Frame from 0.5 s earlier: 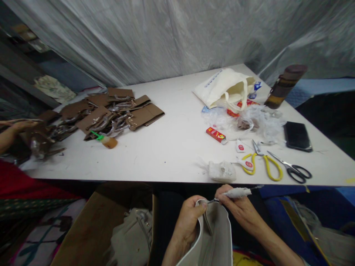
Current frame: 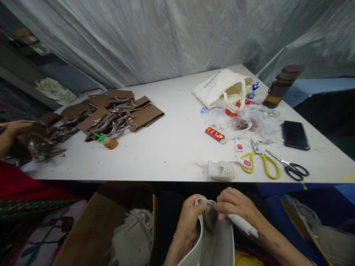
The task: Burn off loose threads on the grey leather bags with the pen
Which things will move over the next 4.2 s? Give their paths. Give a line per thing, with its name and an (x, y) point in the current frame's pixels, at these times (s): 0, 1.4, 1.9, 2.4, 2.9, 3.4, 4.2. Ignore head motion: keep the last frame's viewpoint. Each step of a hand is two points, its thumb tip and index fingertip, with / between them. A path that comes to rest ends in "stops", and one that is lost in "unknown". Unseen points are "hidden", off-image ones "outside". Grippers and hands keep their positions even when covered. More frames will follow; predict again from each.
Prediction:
grey leather bag: (214, 238) (180, 226) (172, 217) (170, 217) (168, 222) (150, 262) outside
white wrapped thread-burning pen: (242, 225) (245, 253) (201, 226) (195, 219) (202, 220) (201, 244) (203, 241)
left hand: (209, 202)/(204, 203) (143, 208)/(142, 207) (137, 219)/(136, 219) (140, 216)/(139, 217) (137, 220)/(136, 220) outside (179, 250)/(193, 228)
right hand: (218, 214)/(215, 213) (222, 228)/(212, 220) (198, 217)/(193, 213) (203, 213)/(187, 210) (194, 219)/(197, 218) (185, 240)/(190, 239) (186, 236)/(191, 236)

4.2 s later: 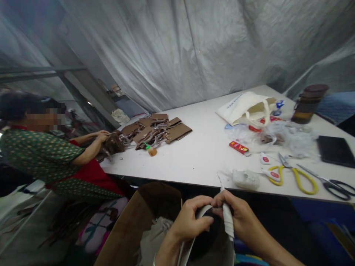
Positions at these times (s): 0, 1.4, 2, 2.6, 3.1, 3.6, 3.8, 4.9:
grey leather bag: (210, 244) (236, 224) (241, 225) (247, 233) (248, 237) (246, 235) (246, 235) (233, 230)
white wrapped thread-burning pen: (227, 216) (264, 189) (254, 189) (261, 185) (257, 185) (267, 197) (269, 199) (254, 190)
left hand: (210, 219)/(219, 206) (227, 201)/(226, 203) (233, 202)/(231, 204) (239, 209)/(238, 209) (242, 212)/(241, 213) (239, 209)/(237, 212) (238, 209)/(236, 212) (223, 198)/(220, 201)
right hand: (214, 210)/(218, 211) (248, 180)/(246, 181) (241, 179)/(242, 181) (247, 184)/(245, 197) (243, 184)/(247, 201) (249, 193)/(247, 207) (251, 193)/(247, 205) (240, 180)/(240, 182)

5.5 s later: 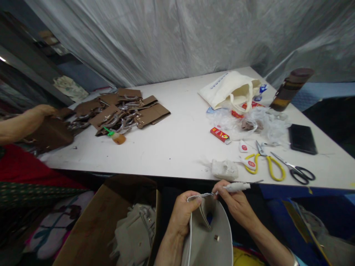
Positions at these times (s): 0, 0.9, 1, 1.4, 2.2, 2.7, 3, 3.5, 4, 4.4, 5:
grey leather bag: (210, 233) (214, 238) (213, 239) (213, 240) (215, 250) outside outside outside (188, 250) (184, 259) (189, 260)
white wrapped thread-burning pen: (236, 188) (214, 174) (218, 176) (246, 204) (220, 214) (224, 224) (229, 225) (226, 225) (222, 235) (224, 239) (218, 216)
left hand: (202, 199)/(199, 198) (208, 202)/(203, 202) (207, 202)/(202, 202) (207, 202)/(202, 202) (208, 207)/(206, 207) (208, 214)/(201, 214) (209, 216)/(205, 217) (168, 212)/(172, 211) outside outside outside
right hand: (218, 186)/(214, 195) (204, 179)/(205, 191) (205, 181)/(206, 192) (223, 199)/(219, 204) (203, 214)/(206, 205) (202, 222)/(209, 217) (205, 224)/(212, 221) (203, 217)/(211, 219) (199, 227)/(206, 229) (199, 228)/(207, 229) (199, 212)/(205, 214)

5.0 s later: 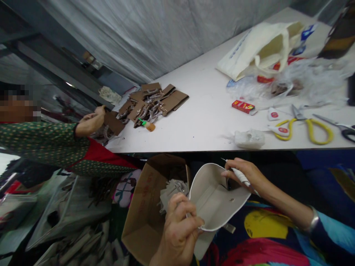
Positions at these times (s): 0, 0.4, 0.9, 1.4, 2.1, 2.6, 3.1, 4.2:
grey leather bag: (215, 199) (222, 192) (214, 181) (219, 179) (214, 165) (214, 166) stops
white wrapped thread-burning pen: (241, 176) (242, 172) (239, 167) (242, 172) (274, 144) (266, 143) (252, 170) (244, 184)
left hand: (195, 223)/(204, 228) (211, 211)/(213, 216) (206, 186)/(203, 194) unknown
right hand: (222, 172)/(228, 175) (224, 168)/(228, 170) (223, 166)/(227, 168) (231, 165)/(228, 164) (250, 139)/(250, 140) (244, 138)/(246, 140) (226, 173)/(227, 181) (220, 185)/(223, 193)

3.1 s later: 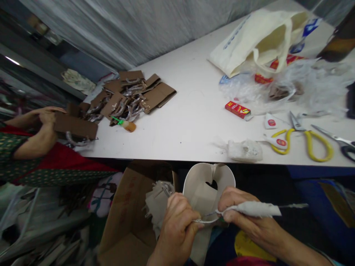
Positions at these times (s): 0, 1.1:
white wrapped thread-burning pen: (255, 210) (245, 232)
left hand: (199, 218)/(200, 225) (199, 223)/(201, 233)
right hand: (221, 213)/(222, 220) (215, 238)/(217, 239)

